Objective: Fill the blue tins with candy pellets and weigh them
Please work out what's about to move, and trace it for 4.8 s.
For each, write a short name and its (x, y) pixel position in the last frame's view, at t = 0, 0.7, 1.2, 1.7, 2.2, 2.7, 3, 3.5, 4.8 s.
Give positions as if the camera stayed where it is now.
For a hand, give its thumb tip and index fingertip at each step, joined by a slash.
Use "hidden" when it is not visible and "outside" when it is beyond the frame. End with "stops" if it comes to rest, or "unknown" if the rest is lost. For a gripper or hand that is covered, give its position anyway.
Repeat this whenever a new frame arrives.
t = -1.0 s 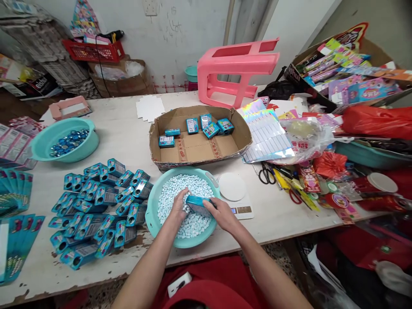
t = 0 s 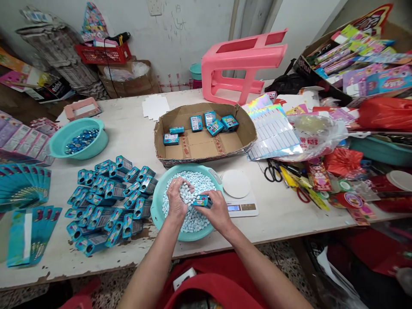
blue candy tin: (201, 202) (199, 198) (196, 199) (195, 199) (198, 197) (215, 199) (212, 198) (202, 202) (198, 198)
left hand: (182, 178)/(183, 183) (184, 176)/(184, 182) (184, 175)/(184, 180) (182, 176)/(183, 181) (188, 178)/(189, 182) (193, 196)/(186, 195) (192, 188)/(189, 190) (182, 179)/(185, 183) (185, 173)/(185, 180)
right hand: (197, 205)/(200, 196) (194, 204)/(199, 194) (192, 203)/(197, 194) (190, 203)/(196, 194) (193, 201)/(198, 192) (212, 204)/(218, 193) (210, 203)/(216, 194) (199, 205)/(202, 197) (197, 202)/(201, 193)

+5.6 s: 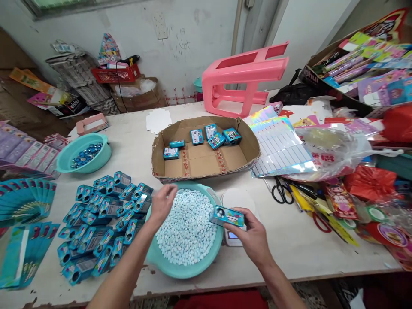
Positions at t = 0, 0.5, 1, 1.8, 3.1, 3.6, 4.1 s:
blue candy tin: (227, 218) (244, 204) stops
blue candy tin: (216, 141) (219, 138) (224, 140) (215, 256) (185, 235) (179, 236) (180, 237)
left hand: (177, 190)/(177, 189) (217, 150)/(213, 141) (224, 151)/(217, 139) (209, 263)/(212, 230) (165, 206)/(169, 209) (166, 204)/(167, 211) (168, 206)/(170, 214)
right hand: (226, 223)/(232, 212) (248, 206)/(252, 196) (282, 218)/(282, 213) (213, 265)/(210, 243) (185, 238)/(187, 227) (182, 239)/(182, 229) (181, 238)/(183, 227)

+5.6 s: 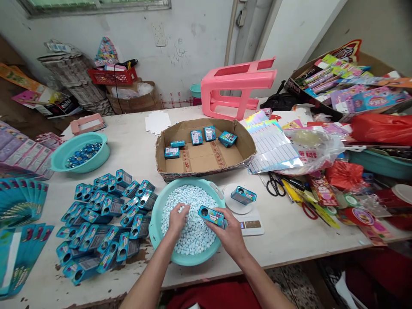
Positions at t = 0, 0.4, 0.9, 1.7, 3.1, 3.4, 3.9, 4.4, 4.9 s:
blue candy tin: (212, 216) (198, 220) (202, 217) (202, 217) (211, 233) (243, 240) (282, 231) (282, 230) (281, 238)
handful of pale blue candy pellets: (188, 213) (185, 209) (189, 208) (191, 206) (185, 209) (218, 192) hidden hidden hidden
right hand: (209, 221)/(212, 211) (197, 224)/(198, 214) (197, 223)/(199, 213) (199, 222)/(200, 211) (207, 244)/(212, 227) (238, 247)/(243, 233) (278, 235)/(281, 228) (278, 233)/(281, 227) (278, 241)/(281, 235)

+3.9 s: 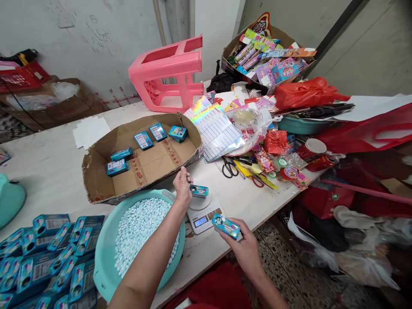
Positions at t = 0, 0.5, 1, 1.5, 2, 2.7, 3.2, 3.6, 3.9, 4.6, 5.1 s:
blue candy tin: (227, 227) (226, 225) (227, 234) (230, 231) (235, 227) (226, 240) (235, 241) (235, 230) (233, 228) (236, 227) (236, 222)
left hand: (183, 168)/(188, 176) (171, 173)/(175, 182) (149, 229)/(145, 241) (177, 207)/(175, 212) (195, 191)/(191, 191) (157, 231)/(158, 226) (174, 212)/(174, 211) (166, 210)/(166, 210) (161, 230)/(161, 230) (193, 191)/(191, 195) (179, 192)/(178, 197)
right hand: (223, 233)/(226, 223) (222, 230)/(227, 221) (224, 239)/(228, 229) (225, 235)/(230, 226) (231, 232)/(235, 223) (224, 245)/(228, 234) (231, 245)/(235, 235) (232, 234)/(236, 225) (229, 231)/(234, 223) (232, 231)/(236, 222) (233, 225)/(237, 217)

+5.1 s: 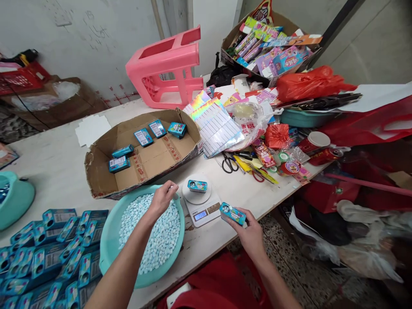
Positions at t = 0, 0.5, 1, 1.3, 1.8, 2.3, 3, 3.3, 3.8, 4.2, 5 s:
blue candy tin: (197, 186) (197, 186) (200, 186) (185, 188) outside outside (151, 238) (159, 231) (156, 236) (157, 235) (89, 305)
blue candy tin: (233, 215) (229, 218) (238, 221) (231, 218) (211, 212) (198, 189) stops
left hand: (177, 186)/(176, 191) (159, 210)/(160, 209) (197, 191)/(200, 179) (185, 195)/(180, 184) outside outside (110, 239)/(129, 225) (131, 223)/(142, 220) (132, 229)/(140, 225) (137, 237)/(141, 227) outside/(89, 300)
right hand: (230, 218)/(234, 210) (225, 224)/(230, 215) (234, 226)/(238, 218) (224, 223)/(232, 213) (199, 217)/(212, 206) (189, 194)/(198, 185) (142, 251)/(146, 234) (152, 242)/(154, 227) (149, 247)/(153, 232) (150, 246)/(154, 231) (128, 282)/(131, 254)

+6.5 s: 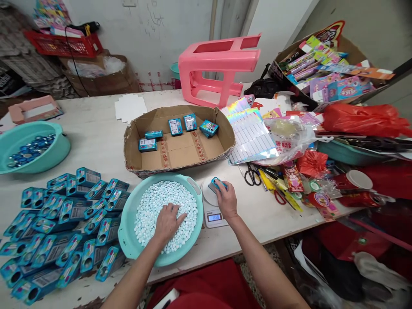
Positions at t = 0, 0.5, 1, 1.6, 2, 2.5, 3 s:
blue candy tin: (218, 186) (198, 206) (175, 217) (214, 196) (218, 188) stops
blue candy tin: (209, 128) (209, 128) (209, 128) (209, 128) (209, 128) (205, 129) (185, 149)
left hand: (184, 213)/(180, 208) (155, 198)/(159, 201) (147, 195)/(150, 200) (168, 208)/(161, 201) stops
right hand: (217, 188)/(217, 180) (194, 211)/(199, 199) (169, 224)/(172, 211) (211, 200)/(219, 190) (222, 181)/(230, 170) (203, 128)/(208, 122) (188, 149)/(186, 145)

